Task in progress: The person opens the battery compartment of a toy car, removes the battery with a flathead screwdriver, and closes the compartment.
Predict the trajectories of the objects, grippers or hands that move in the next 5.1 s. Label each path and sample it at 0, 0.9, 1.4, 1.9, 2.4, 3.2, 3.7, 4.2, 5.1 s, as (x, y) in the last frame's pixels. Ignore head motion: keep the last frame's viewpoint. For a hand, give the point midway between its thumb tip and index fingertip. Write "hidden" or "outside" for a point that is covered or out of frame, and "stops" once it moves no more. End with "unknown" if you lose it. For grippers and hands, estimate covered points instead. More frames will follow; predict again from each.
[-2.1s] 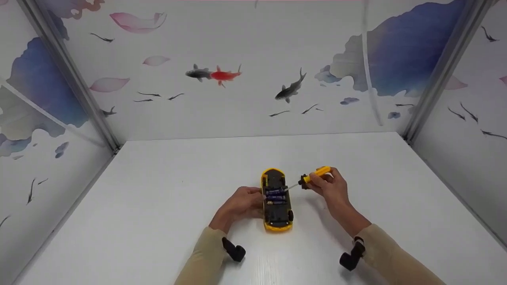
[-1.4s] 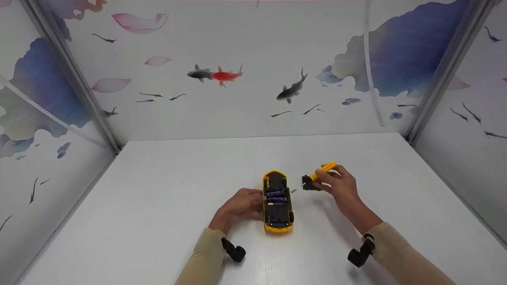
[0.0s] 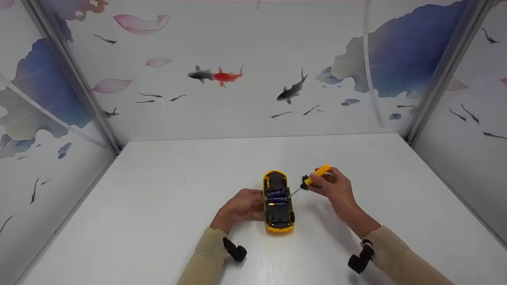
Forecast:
yellow-handled screwdriver: (310, 180) (303, 181) (313, 186) (317, 184) (313, 184) (308, 188) (314, 190) (315, 193) (337, 185)
right hand: (316, 173) (307, 177) (322, 179) (325, 178) (319, 176) (311, 182) (321, 184) (323, 186) (342, 171)

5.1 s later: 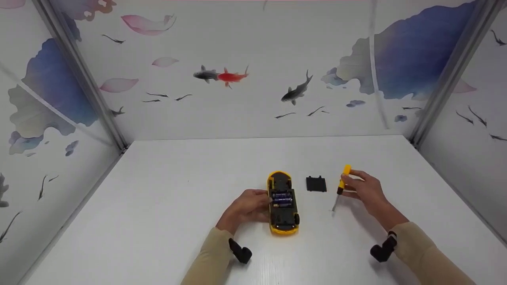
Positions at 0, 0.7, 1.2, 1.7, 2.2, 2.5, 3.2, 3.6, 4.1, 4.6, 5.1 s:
yellow toy car: (282, 203) (282, 203) (283, 204) (283, 204) (282, 205) (281, 204) (283, 206) (283, 207) (284, 202) (292, 189) (298, 180)
yellow-handled screwdriver: (341, 187) (359, 183) (367, 190) (364, 192) stops
purple battery: (280, 196) (280, 196) (280, 196) (280, 196) (281, 198) (281, 196) (284, 198) (284, 199) (286, 195) (296, 183) (301, 175)
purple battery: (282, 200) (282, 200) (282, 200) (282, 200) (282, 202) (282, 201) (284, 204) (284, 204) (285, 200) (292, 186) (297, 178)
black and gold battery: (282, 205) (282, 205) (282, 205) (282, 205) (281, 207) (280, 206) (282, 208) (281, 209) (281, 204) (288, 189) (292, 180)
left hand: (276, 198) (277, 197) (275, 197) (276, 197) (276, 198) (276, 196) (278, 196) (278, 196) (279, 190) (273, 182) (274, 180)
right hand: (347, 173) (358, 170) (365, 180) (364, 182) (340, 171) (321, 173) (303, 177) (301, 179) (305, 179) (320, 171) (329, 171)

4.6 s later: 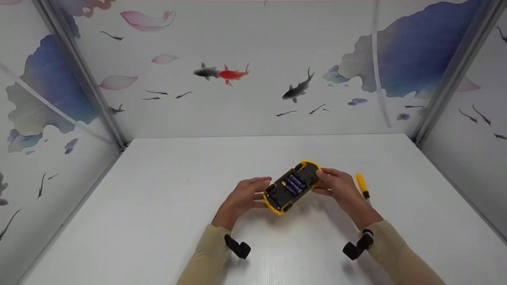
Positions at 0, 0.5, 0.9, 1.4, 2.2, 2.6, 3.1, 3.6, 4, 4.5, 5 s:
yellow toy car: (292, 188) (298, 179) (296, 180) (293, 180) (293, 187) (291, 190) (290, 196) (290, 199) stops
purple battery: (296, 182) (302, 174) (300, 175) (296, 176) (296, 183) (295, 188) (294, 194) (294, 197) (296, 197) (295, 200) (302, 195)
purple battery: (293, 185) (297, 176) (295, 177) (292, 177) (291, 186) (290, 190) (289, 195) (289, 200) stops
black and gold battery: (288, 188) (293, 179) (290, 179) (288, 179) (286, 187) (285, 190) (283, 194) (284, 199) stops
left hand: (274, 181) (275, 179) (274, 179) (270, 178) (268, 185) (269, 188) (269, 191) stops
right hand: (321, 170) (330, 170) (330, 175) (326, 176) (316, 179) (305, 186) (298, 195) (297, 198) (299, 198) (297, 203) (304, 195)

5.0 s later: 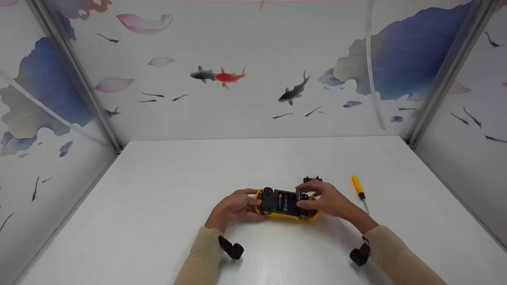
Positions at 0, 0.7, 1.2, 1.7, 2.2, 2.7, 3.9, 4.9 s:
purple battery: (299, 196) (321, 184) (328, 184) (327, 187) stops
right hand: (300, 196) (323, 186) (329, 186) (330, 189) (328, 182) (312, 181) (288, 202) (288, 205)

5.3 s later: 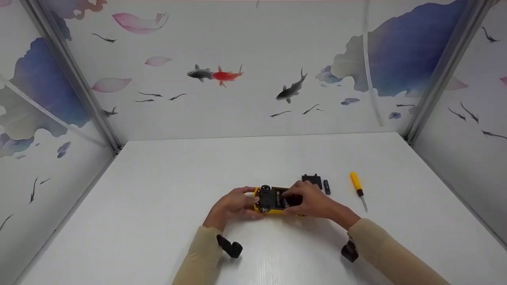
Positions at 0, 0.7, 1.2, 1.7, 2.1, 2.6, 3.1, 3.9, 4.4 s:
purple battery: (285, 202) (290, 202) (301, 186) (319, 185) (333, 182) (335, 180) (333, 184) stops
right hand: (286, 205) (291, 204) (302, 189) (319, 186) (333, 183) (334, 182) (334, 186) (328, 173) (305, 176)

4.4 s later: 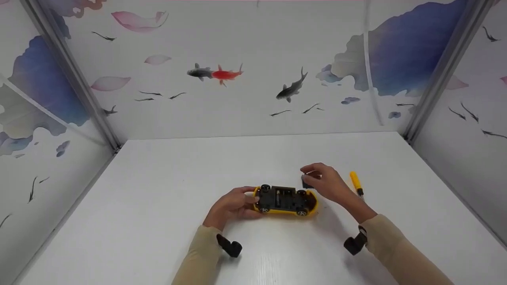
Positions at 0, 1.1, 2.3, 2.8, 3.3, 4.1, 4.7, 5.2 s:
black and gold battery: (278, 198) (278, 197) (278, 197) (278, 199) (279, 199) (292, 184) (312, 183) (332, 182)
right hand: (305, 175) (281, 199) (281, 196) (280, 200) (282, 201) (294, 187) (316, 185) (335, 183)

